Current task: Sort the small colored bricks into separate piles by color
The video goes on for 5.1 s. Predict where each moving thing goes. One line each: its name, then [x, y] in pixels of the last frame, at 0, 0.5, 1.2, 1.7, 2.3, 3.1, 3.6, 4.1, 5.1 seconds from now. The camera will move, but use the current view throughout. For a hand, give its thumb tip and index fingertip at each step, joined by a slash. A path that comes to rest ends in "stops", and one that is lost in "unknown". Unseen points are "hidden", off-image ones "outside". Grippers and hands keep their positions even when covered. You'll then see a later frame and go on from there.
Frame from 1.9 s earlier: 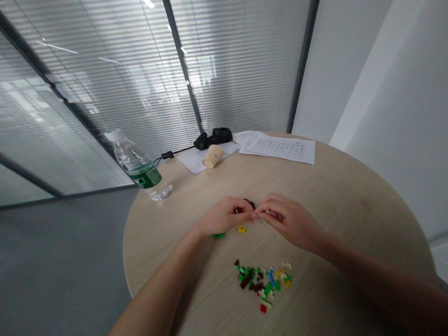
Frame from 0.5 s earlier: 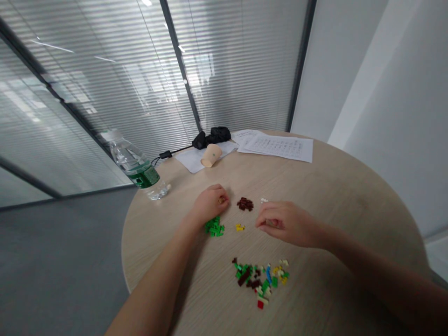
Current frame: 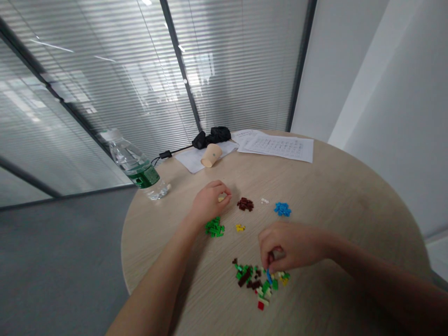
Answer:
small blue brick: [267, 270] [263, 244] [258, 210] [270, 207] hidden hidden hidden hidden hidden
left hand: [229, 196]/[230, 198] [246, 204]/[246, 211] [258, 213]/[257, 220] [261, 217]/[258, 223] [262, 260]/[264, 258] [265, 212]/[265, 213] [269, 224]/[268, 226] [283, 257]/[283, 257] [263, 207]/[262, 208]
right hand: [271, 268]/[267, 274] [260, 236]/[262, 240] [262, 207]/[256, 211] [271, 208]/[272, 210] [284, 205]/[284, 208] [266, 209]/[261, 216] [282, 197]/[282, 200] [285, 205]/[284, 209] [262, 210]/[260, 216]

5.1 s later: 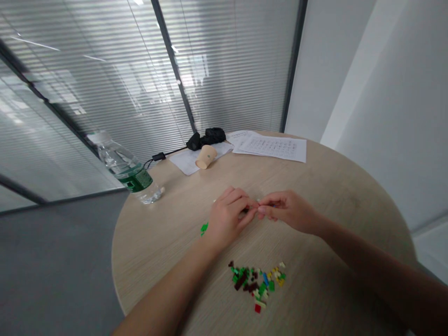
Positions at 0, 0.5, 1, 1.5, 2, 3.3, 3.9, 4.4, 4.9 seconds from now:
small cream brick: hidden hidden [263, 207] [254, 210] [216, 201] hidden hidden hidden hidden
left hand: [258, 208]/[257, 209] [280, 251]/[280, 251] [258, 205]/[258, 213] [253, 208]/[252, 213] [214, 201]/[213, 203] [227, 199]/[226, 202] [229, 199]/[227, 203] [230, 199]/[228, 203] [254, 206]/[256, 213]
right hand: [257, 211]/[256, 218] [282, 205]/[281, 208] [264, 209]/[266, 210] [261, 210]/[259, 211] [281, 203]/[280, 207] [283, 206]/[279, 210] [284, 204]/[281, 210] [285, 206]/[281, 209] [265, 205]/[265, 208]

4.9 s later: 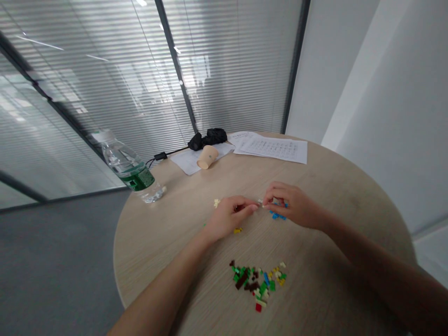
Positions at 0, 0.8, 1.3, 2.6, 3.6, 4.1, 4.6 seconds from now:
small cream brick: [263, 205] [215, 198] hidden hidden hidden hidden hidden
small cream brick: [283, 265] [283, 265] [283, 265] [283, 265] [256, 210] [218, 202] hidden
left hand: [255, 206]/[257, 213] [219, 198]/[219, 201] [228, 202]/[229, 200] [229, 199]/[230, 200] [249, 208]/[250, 214] [216, 199]/[216, 202] [219, 197]/[218, 197]
right hand: [266, 205]/[266, 208] [270, 215]/[269, 214] [271, 214]/[272, 216] [281, 248]/[279, 247] [261, 212]/[257, 211] [273, 245]/[266, 253] [280, 271]/[274, 274]

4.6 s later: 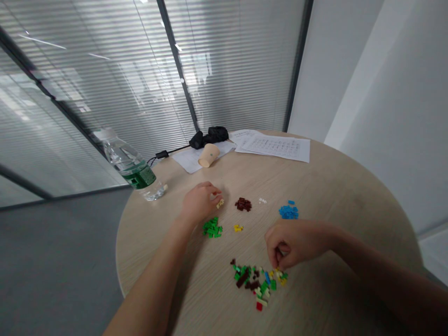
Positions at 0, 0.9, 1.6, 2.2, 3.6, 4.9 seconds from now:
small yellow brick: [277, 269] [255, 217] [241, 226] hidden hidden hidden
small yellow brick: hidden hidden [280, 275] [278, 274] [240, 227] hidden
small cream brick: hidden hidden hidden hidden [278, 275] [258, 212]
left hand: [220, 196]/[219, 196] [251, 220]/[251, 223] [242, 226]/[246, 231] [241, 227]/[247, 233] [240, 226]/[241, 230] [250, 211]/[253, 213]
right hand: [282, 270]/[276, 273] [261, 220]/[257, 223] [273, 262]/[270, 267] [276, 275]/[275, 279] [261, 238]/[258, 243] [260, 215]/[259, 217]

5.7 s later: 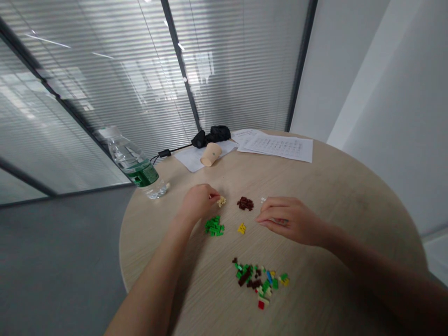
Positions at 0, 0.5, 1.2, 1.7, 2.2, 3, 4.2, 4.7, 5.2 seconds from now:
small yellow brick: [273, 274] [273, 274] [260, 230] [245, 222] [244, 227] hidden hidden hidden hidden
small green brick: [284, 277] [284, 277] [284, 277] [284, 277] [284, 277] [282, 275] [218, 225] hidden hidden
long yellow brick: [286, 283] [286, 283] [286, 283] [286, 283] [286, 283] [286, 283] [286, 285] [277, 273] [259, 221]
left hand: [218, 197]/[218, 198] [217, 199]/[218, 200] [245, 206]/[245, 212] [246, 222]/[248, 224] [242, 227]/[244, 228] [242, 214]/[241, 218] [219, 220]/[208, 225] [224, 212]/[209, 219] [259, 223]/[254, 227]
right hand: [261, 224]/[258, 227] [275, 273]/[273, 276] [261, 231]/[261, 234] [260, 223]/[261, 226] [281, 274]/[279, 272] [286, 274]/[281, 273] [293, 293]/[285, 288] [277, 274]/[276, 274] [260, 221]/[262, 223]

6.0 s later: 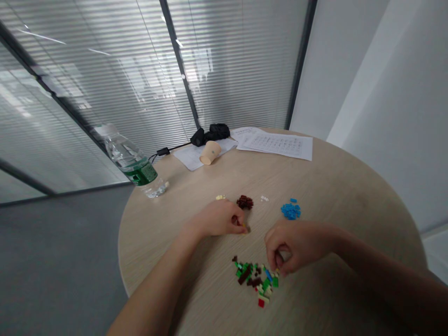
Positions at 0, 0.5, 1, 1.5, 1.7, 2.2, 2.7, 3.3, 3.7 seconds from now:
small yellow brick: [277, 271] [258, 218] [250, 223] [244, 226] hidden hidden hidden hidden hidden
small cream brick: hidden [276, 275] [276, 275] [276, 275] [276, 275] [262, 227] [226, 194] [222, 200] hidden
left hand: [247, 233]/[240, 231] [258, 213]/[255, 226] [247, 217]/[245, 221] [241, 225]/[243, 227] [240, 222]/[243, 224] [255, 212]/[254, 217] [229, 196]/[229, 199] [221, 198]/[220, 200] [222, 197]/[222, 197]
right hand: [282, 277]/[275, 276] [259, 219]/[262, 221] [260, 230]/[259, 226] [274, 274]/[271, 275] [278, 280]/[275, 278] [264, 228]/[266, 231] [263, 214]/[261, 217] [271, 268]/[270, 273] [273, 277]/[272, 282]

